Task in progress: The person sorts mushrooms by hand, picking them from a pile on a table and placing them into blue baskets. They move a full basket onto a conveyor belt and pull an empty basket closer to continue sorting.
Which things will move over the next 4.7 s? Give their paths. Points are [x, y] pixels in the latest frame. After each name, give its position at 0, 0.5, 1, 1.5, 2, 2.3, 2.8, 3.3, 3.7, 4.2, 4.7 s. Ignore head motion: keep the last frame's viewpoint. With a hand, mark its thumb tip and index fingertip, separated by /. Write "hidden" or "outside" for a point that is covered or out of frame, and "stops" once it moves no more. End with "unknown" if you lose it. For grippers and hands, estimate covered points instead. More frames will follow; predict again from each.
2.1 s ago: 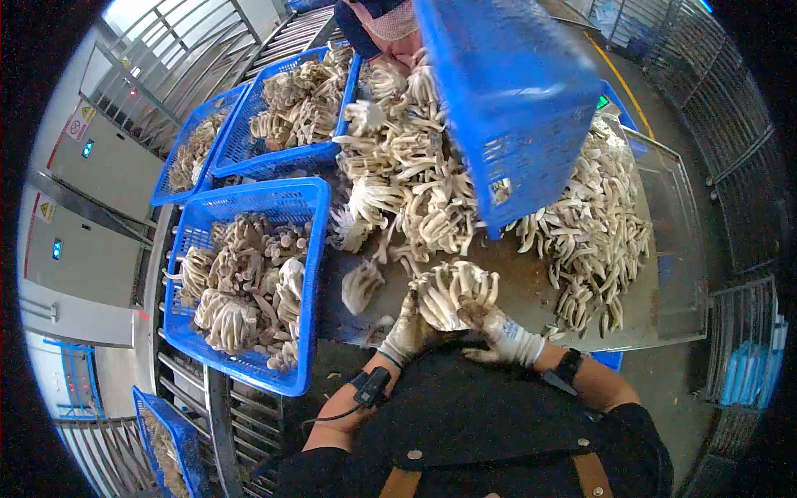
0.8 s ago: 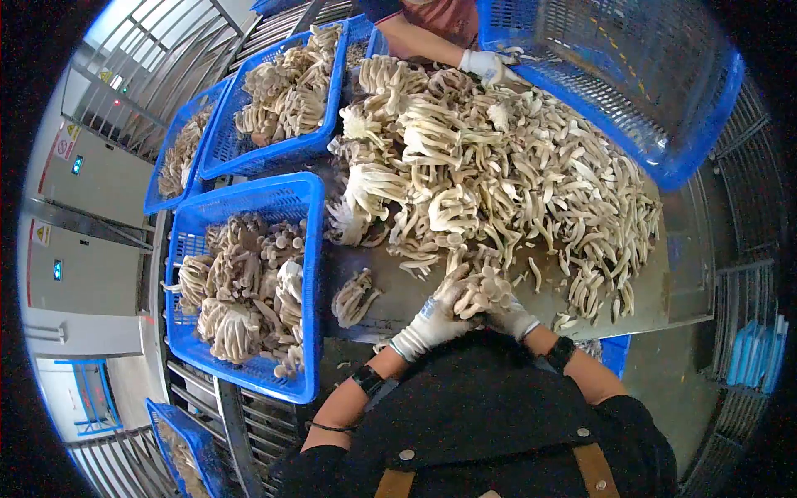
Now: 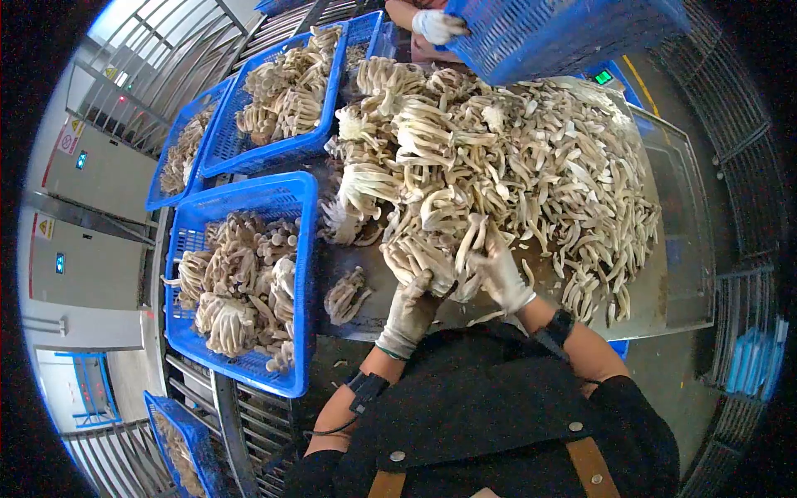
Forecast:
large fan-shaped mushroom cluster: [420, 263] [388, 267] [324, 257] [315, 237] [334, 243] [334, 243] [426, 264] [428, 252] [444, 247] [473, 239] [493, 236]
left hand: [425, 273]/[432, 253] [400, 281]/[399, 257] [338, 271]/[337, 249] [317, 245]/[335, 229] [332, 253]/[341, 234] [335, 257]/[340, 237] [428, 285]/[437, 262] [447, 266]/[455, 253] [470, 270]/[473, 252] [485, 267]/[487, 254] [491, 253]/[495, 255]
right hand: [468, 249]/[468, 225] [453, 232]/[456, 216] [368, 186]/[378, 174] [366, 140]/[376, 137] [455, 192]/[459, 180] [512, 176]/[513, 170] [499, 298]/[505, 267] [487, 267]/[486, 256] [491, 255]/[491, 230] [503, 257]/[498, 236] [506, 261]/[497, 246]

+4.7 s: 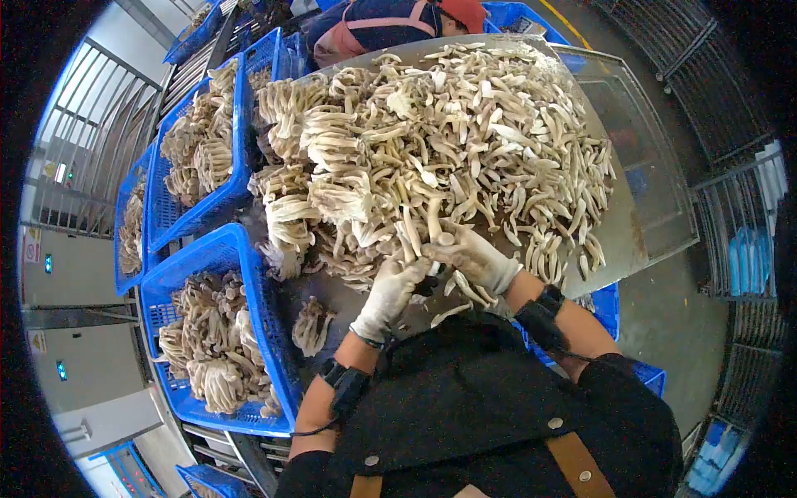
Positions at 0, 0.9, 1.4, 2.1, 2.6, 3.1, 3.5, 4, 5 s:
small pale mushroom cluster: hidden [437, 268] [406, 259] [406, 279] [418, 274] [405, 268] [399, 258] [419, 259] hidden
left hand: [421, 254]/[427, 254] [432, 301]/[420, 268] [415, 281]/[406, 258] [400, 306]/[419, 285] [419, 294]/[428, 270] [414, 283]/[421, 274] [414, 269]/[408, 244] [429, 279]/[425, 259] [410, 267]/[404, 253]
right hand: [437, 259]/[427, 244] [440, 292]/[430, 269] [428, 279]/[425, 262] [479, 241]/[455, 242] [489, 234]/[480, 224] [447, 266]/[438, 252] [434, 260]/[430, 238] [436, 273]/[432, 261] [483, 208]/[494, 192]

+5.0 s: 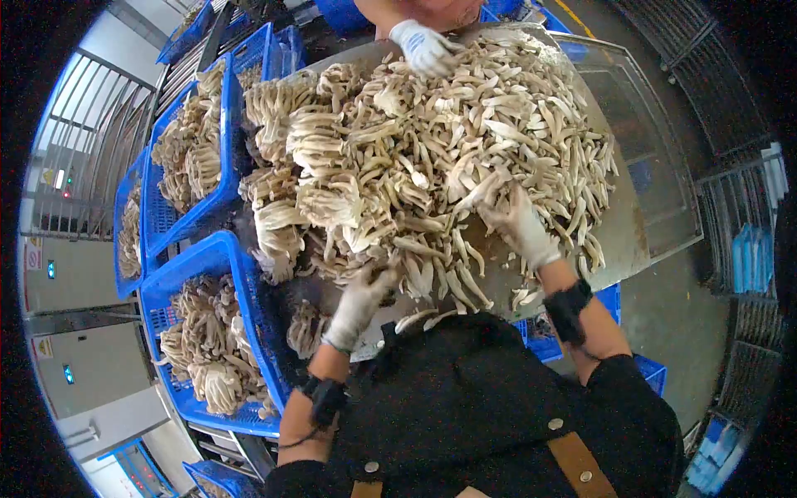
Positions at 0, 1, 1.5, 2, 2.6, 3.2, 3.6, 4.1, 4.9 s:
small bunch of mushroom stems: [377, 264] [427, 259] [419, 238] hidden hidden hidden hidden hidden hidden
small bunch of mushroom stems: [367, 232] [367, 232] [367, 232] [345, 236] [382, 256] [420, 258] [414, 226] [396, 242] hidden
left hand: [397, 275]/[392, 259] [421, 279]/[434, 279] [426, 256]/[428, 261] [375, 256]/[360, 218] [380, 270]/[389, 263] [410, 280]/[415, 265] [416, 232]/[415, 225] [417, 252]/[403, 249] [416, 368]/[423, 359]
right hand: [474, 213]/[486, 194] [433, 259]/[428, 234] [438, 241]/[445, 207] [469, 228]/[474, 197] [399, 271]/[398, 251] [438, 275]/[446, 252] [475, 226]/[484, 197] [469, 262]/[463, 258] [432, 306]/[421, 284]

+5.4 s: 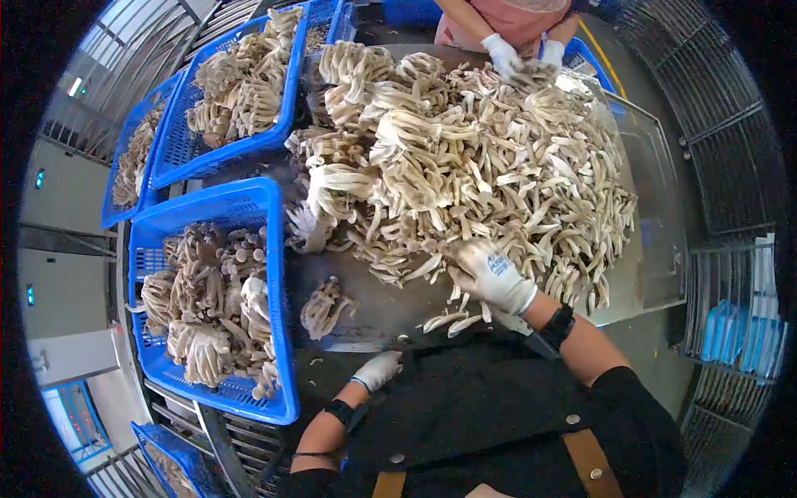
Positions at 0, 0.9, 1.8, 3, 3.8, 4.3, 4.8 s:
beige mushroom cluster: [436, 234] [452, 245] [428, 255] [422, 264] [431, 273] [442, 267] [448, 260]
left hand: [400, 365]/[401, 361] [459, 261]/[459, 248] [441, 272]/[445, 255] [424, 279]/[437, 263] [447, 293]/[450, 284] [455, 298]/[458, 287] [454, 295]/[456, 282]
right hand: [454, 271]/[452, 249] [476, 270]/[488, 244] [473, 297]/[461, 281] [446, 284]/[438, 259] [447, 284]/[443, 270] [444, 292]/[444, 264] [452, 282]/[442, 260]

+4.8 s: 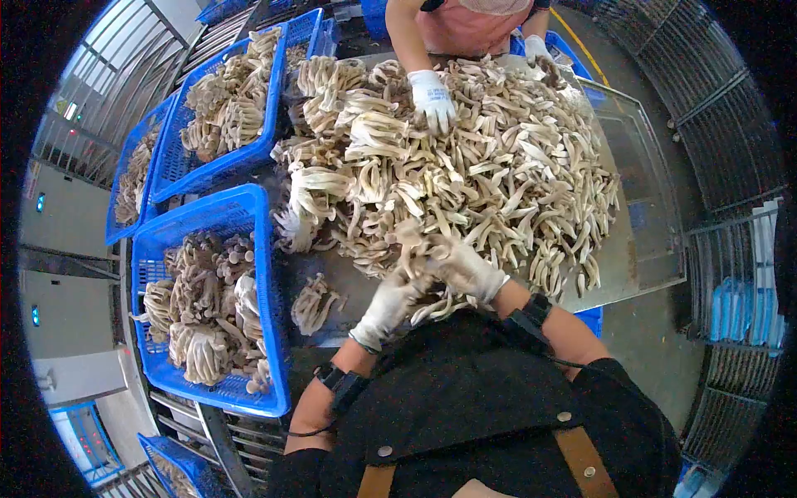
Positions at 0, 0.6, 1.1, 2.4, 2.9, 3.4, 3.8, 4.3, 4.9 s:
cream long-stemmed mushroom cluster: [318, 193] [318, 193] [318, 193] [401, 253] [390, 249] [389, 248] [409, 243] [455, 249] [489, 246]
left hand: [427, 276]/[430, 265] [424, 266]/[432, 265] [339, 228]/[315, 214] [415, 276]/[418, 258] [413, 271]/[406, 247] [392, 263]/[402, 244] [431, 261]/[438, 242] [478, 265]/[485, 252] [504, 274]/[508, 258]
right hand: [423, 264]/[413, 244] [431, 254]/[432, 231] [454, 213]/[461, 184] [429, 274]/[431, 248] [433, 264]/[432, 243] [474, 252]/[484, 217] [516, 294]/[514, 278] [519, 283]/[513, 258] [519, 259]/[515, 242]

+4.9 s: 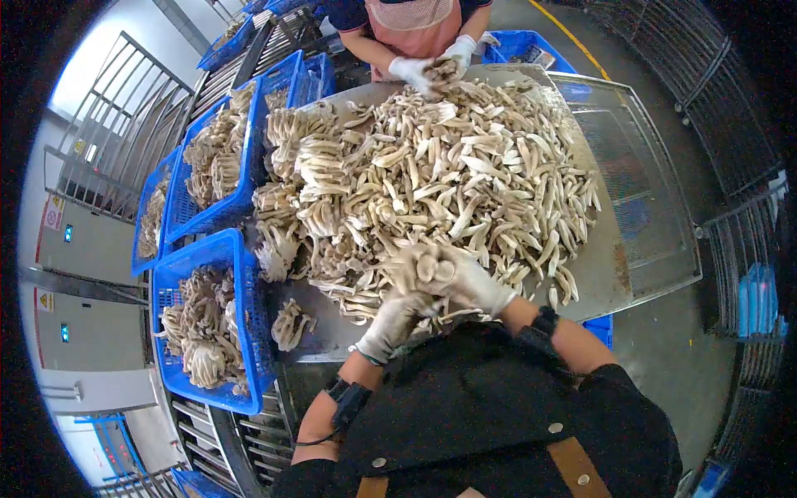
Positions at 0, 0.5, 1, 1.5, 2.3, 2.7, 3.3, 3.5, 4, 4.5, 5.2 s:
small gray-brown mushroom cluster: [291, 324] [291, 324] [291, 324] [291, 324] [285, 323] [293, 308] [293, 348] [300, 343] [344, 305] [376, 306] [381, 306]
left hand: [420, 296]/[427, 281] [418, 290]/[427, 283] [421, 304]/[429, 295] [428, 291]/[434, 288] [298, 338]/[271, 318] [285, 326]/[298, 310] [284, 359]/[298, 341] [296, 352]/[309, 336] [337, 320]/[352, 301] [369, 323]/[383, 302] [380, 322]/[393, 306]
right hand: [434, 281]/[432, 264] [436, 277]/[429, 265] [426, 280]/[421, 267] [422, 269]/[417, 256] [339, 291]/[341, 275] [438, 313]/[439, 284] [352, 288]/[352, 286] [379, 273]/[380, 266] [546, 298]/[554, 286] [512, 295]/[517, 281] [528, 325]/[535, 309]

